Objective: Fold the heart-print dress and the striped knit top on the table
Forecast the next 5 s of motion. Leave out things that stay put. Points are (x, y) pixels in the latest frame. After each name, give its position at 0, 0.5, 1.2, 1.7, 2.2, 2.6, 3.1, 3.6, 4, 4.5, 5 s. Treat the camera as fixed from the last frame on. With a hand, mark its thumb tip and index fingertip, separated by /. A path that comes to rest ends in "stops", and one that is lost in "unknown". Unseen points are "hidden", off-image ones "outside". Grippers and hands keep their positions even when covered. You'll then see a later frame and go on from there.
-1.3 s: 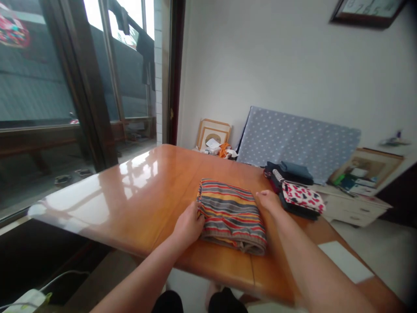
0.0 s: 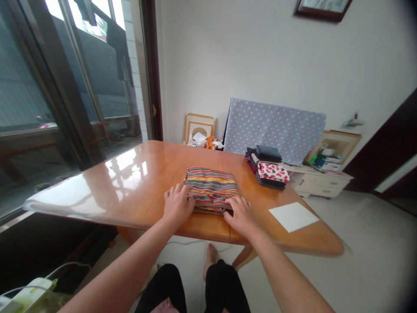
left hand: (192, 198)/(193, 191) (213, 208)/(214, 204) (213, 206)/(214, 207) (208, 209)/(211, 206) (212, 203)/(217, 204) (206, 207)/(212, 207) (192, 202)/(197, 199) (185, 210)/(184, 211) (212, 200)/(211, 197) (211, 208)/(209, 195) (212, 209)/(207, 195)
right hand: (227, 212)/(226, 205) (225, 208)/(227, 207) (227, 210)/(229, 211) (225, 212)/(228, 211) (223, 209)/(224, 207) (226, 211)/(224, 210) (226, 207)/(224, 208) (222, 211)/(223, 210) (221, 213)/(222, 211) (220, 190)/(220, 186) (212, 200)/(221, 191)

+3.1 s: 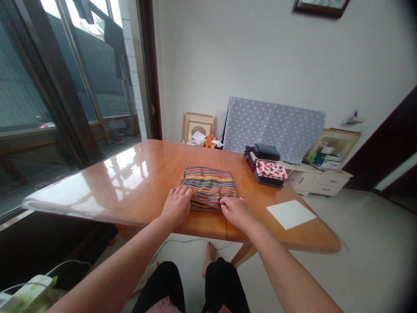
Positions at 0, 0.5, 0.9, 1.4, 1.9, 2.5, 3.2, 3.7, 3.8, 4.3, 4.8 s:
left hand: (189, 200)/(195, 197) (182, 208)/(181, 209) (209, 198)/(208, 195) (208, 206)/(207, 193) (209, 207)/(205, 194) (209, 198)/(200, 191) (207, 181)/(199, 175) (204, 173)/(198, 169) (204, 173)/(199, 168) (214, 175)/(212, 169) (226, 176)/(227, 171)
right hand: (223, 205)/(221, 206) (219, 209)/(220, 208) (218, 211)/(219, 209) (217, 188)/(217, 184) (210, 198)/(219, 190) (210, 200)/(218, 191) (210, 201)/(218, 192) (209, 200)/(217, 191) stops

